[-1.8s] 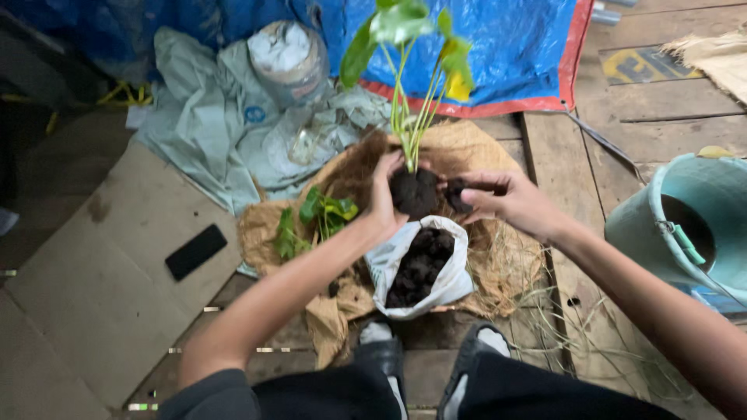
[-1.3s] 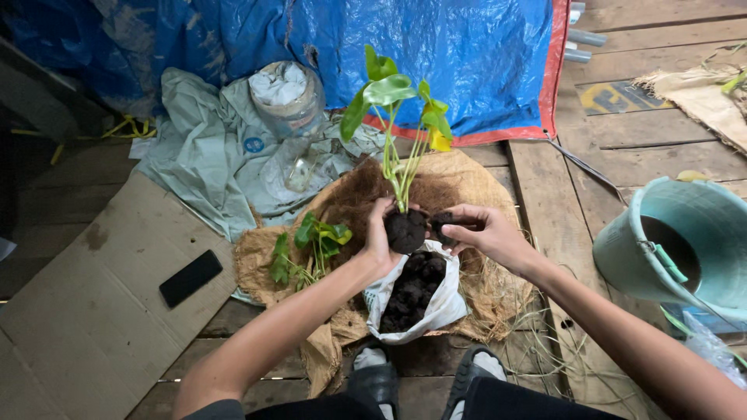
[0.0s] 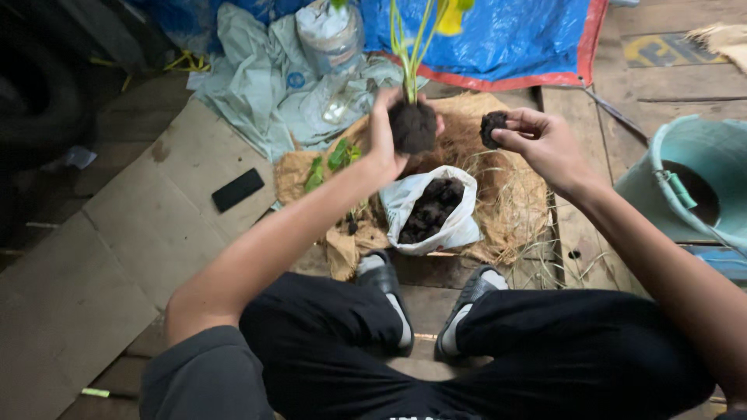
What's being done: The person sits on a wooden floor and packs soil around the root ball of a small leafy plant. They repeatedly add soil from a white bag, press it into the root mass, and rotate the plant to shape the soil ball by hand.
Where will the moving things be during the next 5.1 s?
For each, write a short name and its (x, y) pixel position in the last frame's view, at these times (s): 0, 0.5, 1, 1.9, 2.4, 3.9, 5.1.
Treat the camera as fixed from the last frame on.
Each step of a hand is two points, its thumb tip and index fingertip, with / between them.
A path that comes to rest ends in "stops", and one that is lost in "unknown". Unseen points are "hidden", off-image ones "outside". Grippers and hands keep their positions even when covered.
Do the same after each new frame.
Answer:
leafy plant with soil root ball: (412, 121) (398, 92) (435, 113) (462, 135) (458, 144) (442, 142) (415, 145)
dark soil clump: (494, 128) (495, 128) (500, 133) (548, 109) (497, 126) (456, 128) hidden
left hand: (393, 84)/(421, 99) (379, 48)/(406, 65) (421, 80)/(444, 91) (444, 111)/(464, 114) (443, 116)/(467, 118) (427, 117)/(444, 118) (398, 122)/(426, 130)
right hand: (498, 137)/(495, 122) (502, 135)/(496, 117) (506, 140)/(504, 121) (554, 114)/(549, 93) (498, 135)/(500, 114) (458, 150)/(469, 113) (428, 163)/(426, 136)

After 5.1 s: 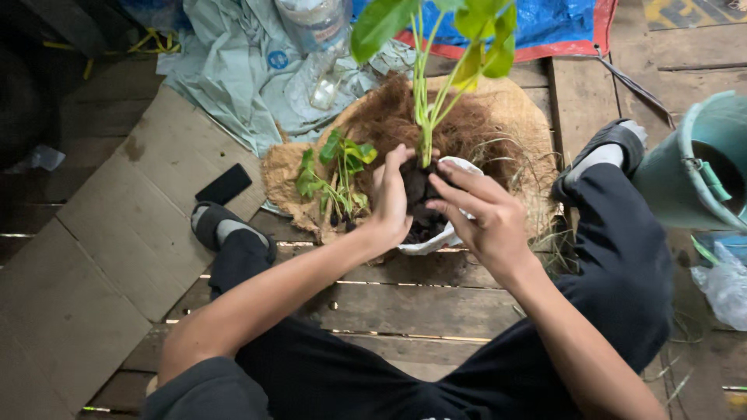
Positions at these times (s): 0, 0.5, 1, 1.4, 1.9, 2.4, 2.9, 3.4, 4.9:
leafy plant with soil root ball: (420, 180) (414, 191) (413, 189) (406, 191) (414, 195) (417, 194) (414, 193) (414, 193) (457, 151)
left hand: (400, 149)/(431, 156) (398, 158)/(416, 169) (397, 156)/(415, 168) (391, 157)/(416, 171) (402, 155)/(425, 168) (404, 159)/(427, 168) (400, 157)/(423, 169) (395, 158)/(420, 172) (442, 126)/(458, 126)
right hand: (435, 205)/(433, 180) (425, 209)/(422, 181) (426, 211)/(421, 184) (423, 212)/(417, 188) (433, 213)/(431, 180) (432, 212)/(433, 180) (431, 212)/(431, 179) (426, 213)/(432, 188) (453, 189)/(478, 142)

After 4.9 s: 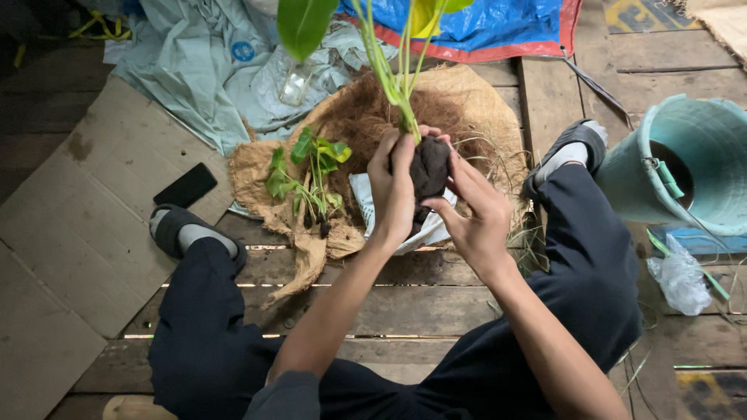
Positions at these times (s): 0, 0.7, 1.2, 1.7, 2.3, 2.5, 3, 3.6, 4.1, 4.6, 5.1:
leafy plant with soil root ball: (427, 161) (430, 163) (427, 167) (426, 170) (426, 172) (428, 175) (432, 183) (417, 170) stops
left hand: (410, 136)/(427, 135) (429, 156)/(430, 144) (440, 165)/(431, 147) (445, 171)/(435, 150) (441, 172)/(436, 149) (433, 171)/(436, 154) (408, 171)/(439, 149) (386, 138)/(433, 137) (385, 144)/(420, 151) (385, 143)/(416, 152) (389, 141)/(423, 146)
right hand: (424, 201)/(449, 152) (430, 202)/(481, 145) (425, 205)/(458, 152) (427, 208)/(458, 155) (425, 207)/(466, 145) (425, 211)/(450, 162) (427, 213)/(449, 168) (420, 204)/(448, 157) (421, 209)/(428, 176) (420, 208)/(437, 164) (420, 208)/(441, 165)

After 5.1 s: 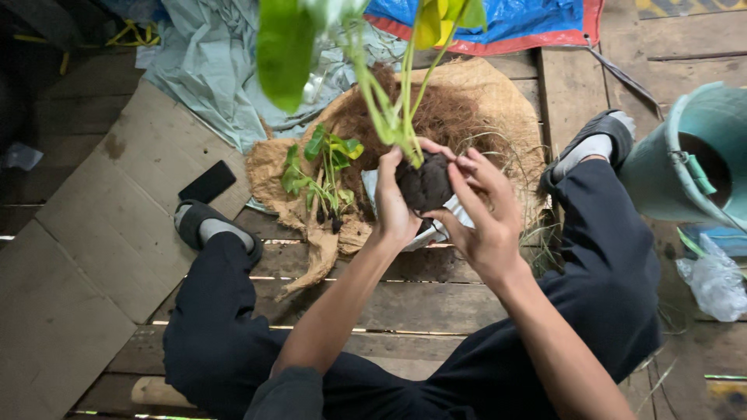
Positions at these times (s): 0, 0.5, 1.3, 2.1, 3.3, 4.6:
leafy plant with soil root ball: (425, 178) (421, 174) (424, 172) (424, 177) (437, 163) (390, 186)
left hand: (397, 144)/(432, 149) (395, 145)/(425, 147) (393, 141)/(424, 142) (398, 143)/(432, 138) (377, 139)/(408, 122) (360, 160)/(400, 160)
right hand: (429, 212)/(449, 169) (427, 209)/(447, 180) (428, 206)/(455, 156) (426, 217)/(444, 161) (455, 190)/(445, 141) (426, 237)/(432, 213)

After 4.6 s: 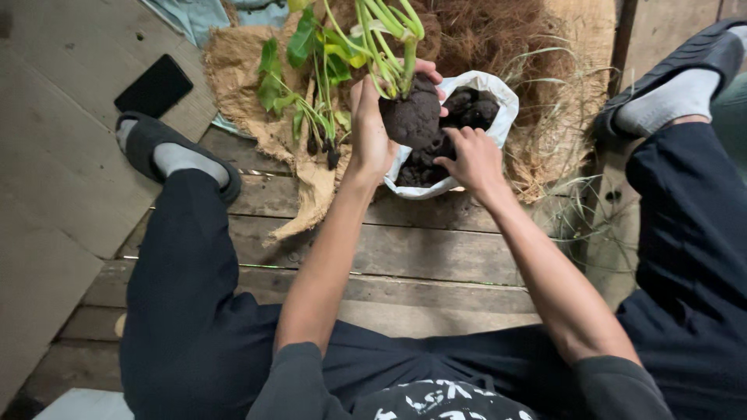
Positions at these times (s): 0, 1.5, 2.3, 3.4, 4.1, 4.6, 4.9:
leafy plant with soil root ball: (410, 110) (407, 118) (437, 108) (486, 141) (451, 126) (473, 137) (472, 139)
dark soil clump: hidden (454, 139) (509, 67) (534, 75) (521, 84) (527, 99) (527, 106)
left hand: (368, 68)/(426, 70) (372, 77)/(425, 78) (397, 59)/(446, 54) (439, 93)/(505, 78) (415, 67)/(467, 85) (449, 77)/(496, 103) (453, 77)/(497, 107)
right hand: (438, 163)/(448, 132) (447, 152)/(449, 134) (517, 78)/(506, 62) (538, 109)/(563, 48) (531, 122)/(560, 50) (552, 99)/(567, 66) (556, 90)/(569, 73)

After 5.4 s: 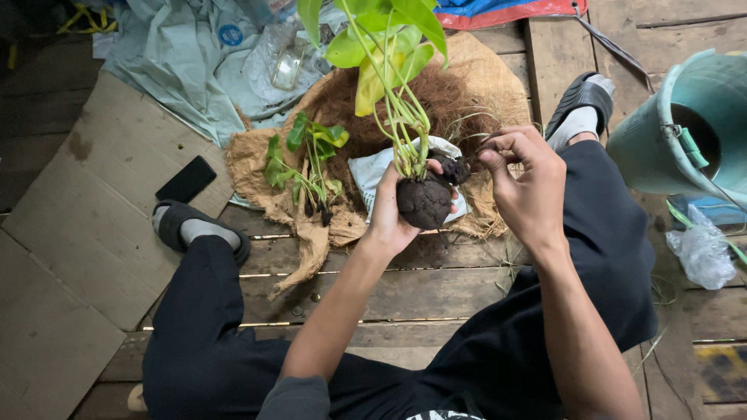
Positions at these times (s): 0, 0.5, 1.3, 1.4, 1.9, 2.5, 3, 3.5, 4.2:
leafy plant with soil root ball: (423, 196) (416, 192) (418, 192) (423, 196) (433, 175) (375, 182) (339, 193) (332, 197) (327, 200)
dark soil clump: (453, 169) (443, 162) (446, 162) (455, 165) (477, 136) (463, 133) (415, 172) (406, 165) (403, 185)
left hand: (404, 156)/(435, 172) (391, 152)/(424, 164) (392, 151)/(426, 163) (400, 153)/(433, 166) (409, 126)/(452, 144) (355, 126)/(398, 144) (319, 147)/(359, 164) (309, 148)/(353, 169) (301, 151)/(346, 172)
right hand: (482, 152)/(488, 146) (485, 144)/(488, 138) (479, 161)/(480, 140) (471, 169)/(470, 138) (483, 147)/(477, 121) (488, 140)/(467, 126) (427, 165)/(409, 160) (411, 154)/(394, 154) (405, 178)/(395, 173)

